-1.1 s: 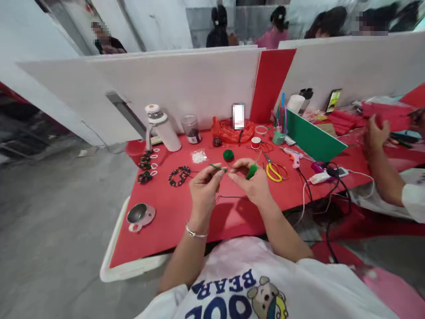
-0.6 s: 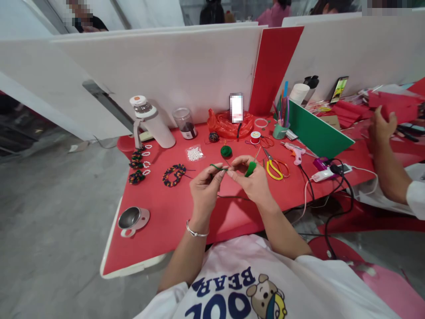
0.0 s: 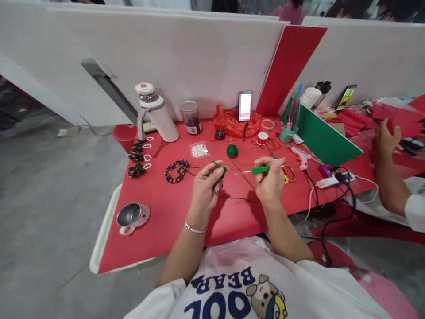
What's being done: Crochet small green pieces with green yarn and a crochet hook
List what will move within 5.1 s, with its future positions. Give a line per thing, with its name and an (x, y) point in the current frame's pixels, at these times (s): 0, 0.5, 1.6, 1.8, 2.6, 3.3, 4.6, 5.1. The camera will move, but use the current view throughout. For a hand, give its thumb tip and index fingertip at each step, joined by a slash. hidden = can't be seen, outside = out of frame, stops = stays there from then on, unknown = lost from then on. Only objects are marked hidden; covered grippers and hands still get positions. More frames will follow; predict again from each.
green-handled crochet hook: (260, 169) (247, 168) (244, 173) (247, 171) (254, 174) (250, 179) (260, 178) (257, 171)
right hand: (282, 156)/(255, 164) (262, 158)/(242, 165) (238, 168)/(233, 168) (244, 165)/(239, 164) (248, 169)/(243, 169) (232, 176)/(231, 177) (291, 160)/(256, 171) (285, 160)/(258, 168)

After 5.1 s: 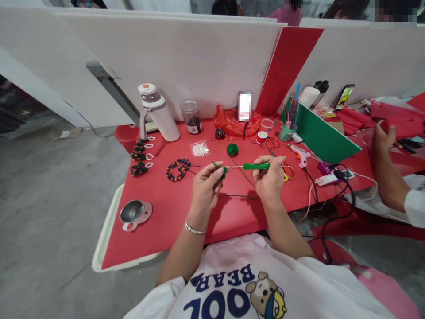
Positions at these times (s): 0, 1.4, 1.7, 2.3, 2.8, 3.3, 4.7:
green-handled crochet hook: (256, 167) (255, 175) (256, 173) (254, 173) (257, 173) (258, 174) (256, 181)
left hand: (225, 170)/(222, 164) (233, 173)/(226, 160) (234, 174)/(226, 161) (232, 172)/(224, 160) (229, 171)/(222, 159) (230, 171)/(222, 159) (235, 176)/(227, 163)
right hand: (282, 155)/(257, 164) (245, 167)/(238, 166) (246, 167)/(239, 167) (246, 166)/(240, 168) (248, 166)/(242, 169) (249, 167)/(243, 170) (242, 175)/(236, 172)

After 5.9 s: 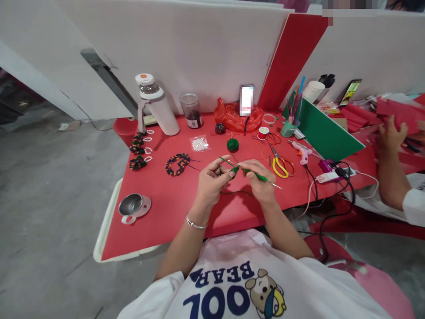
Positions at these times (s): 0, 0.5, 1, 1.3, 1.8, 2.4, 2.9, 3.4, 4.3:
green-handled crochet hook: (256, 175) (253, 177) (248, 182) (250, 173) (255, 170) (262, 168) (265, 173) (259, 184) (249, 192)
small green crocheted piece: (234, 171) (233, 170) (233, 172) (232, 177) (233, 181) (234, 180) (235, 178) stops
left hand: (236, 172)/(230, 156) (236, 172)/(228, 156) (237, 172)/(231, 157) (235, 178)/(234, 163) (230, 183)/(234, 167) (232, 182)/(235, 166) (229, 179)/(237, 166) (229, 177)/(236, 170) (232, 173)/(230, 165)
right hand: (246, 174)/(240, 167) (242, 173)/(235, 168) (238, 177)/(234, 168) (249, 173)/(237, 171) (254, 168)/(242, 175) (257, 169)/(248, 178) (253, 175)/(246, 181) (245, 184)/(239, 186) (237, 187)/(230, 179)

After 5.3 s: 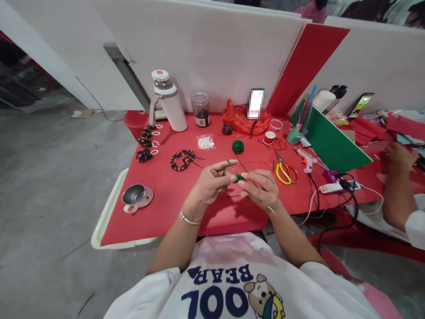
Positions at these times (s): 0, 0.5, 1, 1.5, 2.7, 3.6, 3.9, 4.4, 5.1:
green-handled crochet hook: (256, 189) (264, 188) (260, 183) (257, 186) (248, 191) (266, 186) (273, 189) (263, 188) (269, 188)
left hand: (239, 178)/(238, 162) (235, 177)/(234, 163) (243, 175)/(241, 164) (242, 173)/(238, 159) (239, 169)/(235, 155) (236, 176)/(236, 164) (237, 180)/(239, 168) (248, 174)/(243, 159) (240, 177)/(241, 164)
right hand: (240, 191)/(236, 184) (252, 188)/(243, 187) (253, 184)/(243, 178) (246, 188)/(241, 177) (234, 186)/(234, 176) (250, 192)/(248, 183) (258, 195)/(253, 186) (251, 184)/(247, 176) (253, 191)/(251, 181)

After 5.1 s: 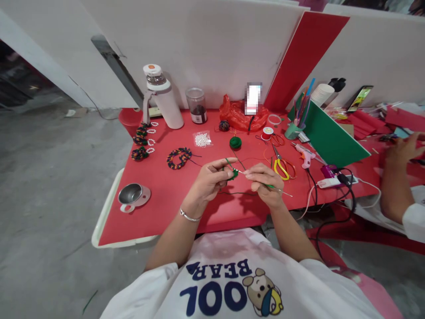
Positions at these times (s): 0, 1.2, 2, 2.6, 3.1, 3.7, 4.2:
green-handled crochet hook: (265, 184) (264, 178) (257, 176) (264, 171) (267, 172) (257, 184) (251, 188)
right hand: (249, 188)/(247, 178) (260, 179)/(248, 179) (254, 176)/(242, 173) (261, 171)/(251, 178) (261, 173)/(252, 180) (247, 183)/(241, 184) (238, 185)/(233, 181)

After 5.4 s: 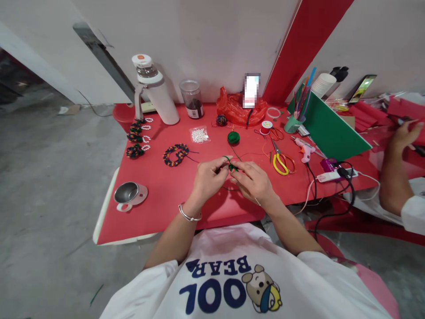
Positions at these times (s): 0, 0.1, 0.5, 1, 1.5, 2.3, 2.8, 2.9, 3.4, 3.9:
green-handled crochet hook: (245, 186) (245, 186) (249, 187) (253, 184) (255, 188) (258, 175) (251, 188) (251, 191) (247, 184) (247, 182)
right hand: (233, 180)/(228, 175) (233, 180)/(228, 175) (237, 181)/(230, 175) (235, 184)/(231, 179) (242, 183)/(232, 179) (254, 169)/(244, 172) (241, 182)/(231, 176) (241, 183)/(230, 176) (240, 179)/(231, 173) (234, 181)/(228, 174)

